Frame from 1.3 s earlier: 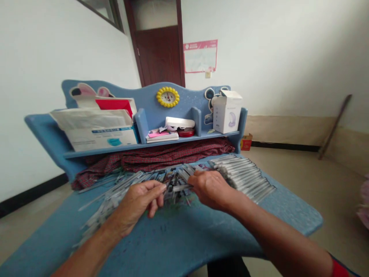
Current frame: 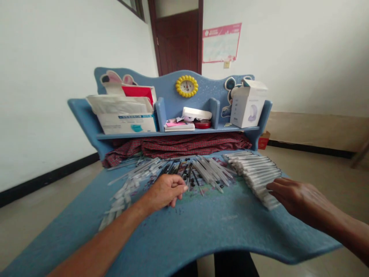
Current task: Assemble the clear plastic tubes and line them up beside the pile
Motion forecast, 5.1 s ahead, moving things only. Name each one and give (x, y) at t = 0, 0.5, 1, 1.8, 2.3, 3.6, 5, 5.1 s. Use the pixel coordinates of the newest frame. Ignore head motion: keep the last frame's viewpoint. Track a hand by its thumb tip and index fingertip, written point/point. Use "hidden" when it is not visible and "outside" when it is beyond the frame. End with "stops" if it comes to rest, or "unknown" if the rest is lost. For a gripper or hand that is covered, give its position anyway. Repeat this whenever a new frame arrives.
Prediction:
clear plastic pen tube: hidden hidden hidden (202, 172) (189, 166) (210, 153) (194, 170) (194, 170)
thin pen refill: hidden hidden hidden (164, 181) (166, 183) (178, 185) (188, 182) (188, 182)
left hand: (189, 189)/(185, 193) (177, 182)/(174, 187) (160, 176)/(157, 182) (162, 190)/(158, 192) (160, 193)/(159, 196) (178, 189)/(175, 192) (190, 187)/(193, 177) (189, 186)/(192, 180)
right hand: (275, 191)/(276, 199) (211, 181)/(211, 183) (207, 177)/(208, 181) (206, 175)/(207, 179) (191, 185)/(194, 185) (203, 161)/(206, 164) (189, 179)/(190, 188) (188, 180)/(189, 190)

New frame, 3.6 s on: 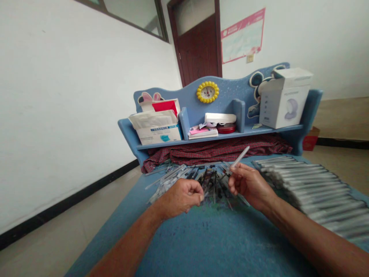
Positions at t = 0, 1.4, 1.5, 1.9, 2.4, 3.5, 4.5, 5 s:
clear plastic pen tube: (238, 160) (220, 179) (220, 180) (220, 186) (219, 189) (216, 195) stops
thin pen refill: (205, 195) (215, 192) (215, 193) (216, 189) hidden hidden hidden hidden
left hand: (205, 199)/(202, 201) (217, 198)/(219, 187) (216, 197)/(219, 190) (210, 190)/(212, 189) (196, 181)/(197, 186) (165, 206)/(167, 206) (165, 204)/(170, 205) (193, 193)/(192, 189)
right hand: (230, 169)/(234, 173) (216, 189)/(217, 199) (215, 191)/(216, 201) (217, 190)/(218, 188) (221, 194)/(218, 191) (220, 198)/(216, 197) stops

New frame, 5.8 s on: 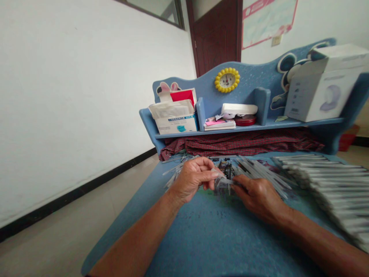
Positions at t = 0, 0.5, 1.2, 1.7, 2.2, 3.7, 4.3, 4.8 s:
left hand: (219, 173)/(214, 171) (223, 176)/(218, 174) (224, 177)/(220, 174) (225, 177)/(219, 175) (223, 178)/(217, 175) (223, 181)/(218, 178) stops
right hand: (235, 186)/(233, 185) (235, 185)/(233, 185) (236, 185)/(235, 187) (235, 186)/(234, 189) (235, 188)/(233, 189) (236, 189)/(239, 195) (235, 192)/(235, 196) (236, 193)/(234, 195)

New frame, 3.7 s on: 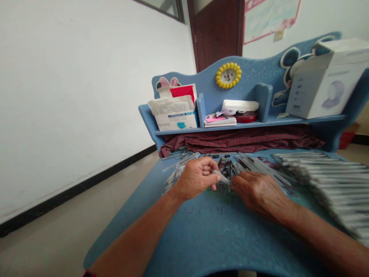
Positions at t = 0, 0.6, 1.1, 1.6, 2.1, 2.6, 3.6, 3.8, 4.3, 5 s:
clear plastic pen tube: (228, 182) (228, 183) (227, 182) (226, 181) (226, 180) (227, 180) (227, 182) (227, 182) (236, 172) (244, 171)
small clear pen cap: (220, 176) (220, 177) (220, 177) (219, 176) (219, 176) (219, 175) (219, 177) (219, 178) (217, 169) (225, 176)
left hand: (223, 178)/(218, 175) (221, 179)/(218, 175) (221, 178)/(217, 174) (220, 177)/(216, 174) (220, 177)/(215, 174) (219, 174)/(215, 173) (220, 176)/(216, 175) (220, 177)/(218, 174) (215, 171)/(215, 169) (225, 178)/(225, 177)
right hand: (236, 186)/(239, 191) (235, 189)/(234, 192) (236, 189)/(233, 191) (235, 187)/(230, 185) (235, 187)/(230, 187) (234, 185)/(228, 188) (234, 187)/(230, 194) (233, 187)/(232, 194) (237, 175)/(238, 185) (245, 161)/(246, 167)

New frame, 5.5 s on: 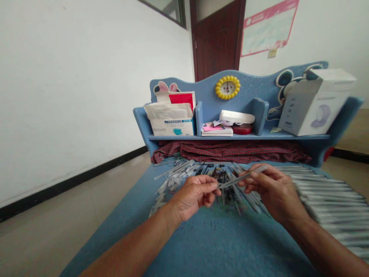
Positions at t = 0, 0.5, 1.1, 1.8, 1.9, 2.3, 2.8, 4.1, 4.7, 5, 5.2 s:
clear plastic pen tube: (242, 178) (241, 180) (239, 183) (239, 181) (240, 181) (253, 173) (251, 173) (235, 185) (235, 191) (232, 191) (231, 191)
left hand: (219, 186)/(218, 186) (220, 186)/(218, 192) (218, 184)/(214, 190) (221, 184)/(222, 193) (219, 183)/(219, 193) (224, 199)/(227, 201) (228, 196)/(231, 196) (233, 197)/(228, 192) (225, 197)/(225, 195) (222, 196)/(224, 196) (221, 195)/(223, 195)
right hand: (250, 174)/(252, 173) (246, 177)/(247, 177) (242, 180)/(242, 181) (243, 174)/(244, 178) (244, 173)/(246, 178) (251, 172)/(250, 173) (248, 173)/(245, 170) (244, 191)/(234, 185) (245, 192)/(237, 191) (244, 194)/(238, 197) (243, 195)/(236, 195)

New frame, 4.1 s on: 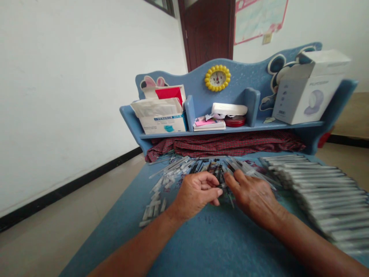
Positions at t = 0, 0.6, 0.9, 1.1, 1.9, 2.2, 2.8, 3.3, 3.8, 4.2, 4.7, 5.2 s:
clear plastic pen tube: (227, 180) (227, 185) (224, 186) (223, 186) stops
left hand: (223, 193)/(219, 188) (217, 193)/(217, 191) (214, 192)/(216, 192) (213, 191)/(215, 191) (216, 188)/(215, 187) (217, 191)/(215, 185) (218, 191)/(214, 185) (218, 188)/(214, 185) (218, 188)/(214, 188) (220, 190)/(214, 188) (219, 189)/(213, 195) (218, 187)/(212, 198)
right hand: (237, 185)/(227, 180) (237, 186)/(230, 185) (237, 188)/(231, 191) (236, 189)/(229, 190) (234, 189)/(227, 189) (234, 190)/(227, 192) (233, 189)/(227, 190) (233, 190)/(227, 192) stops

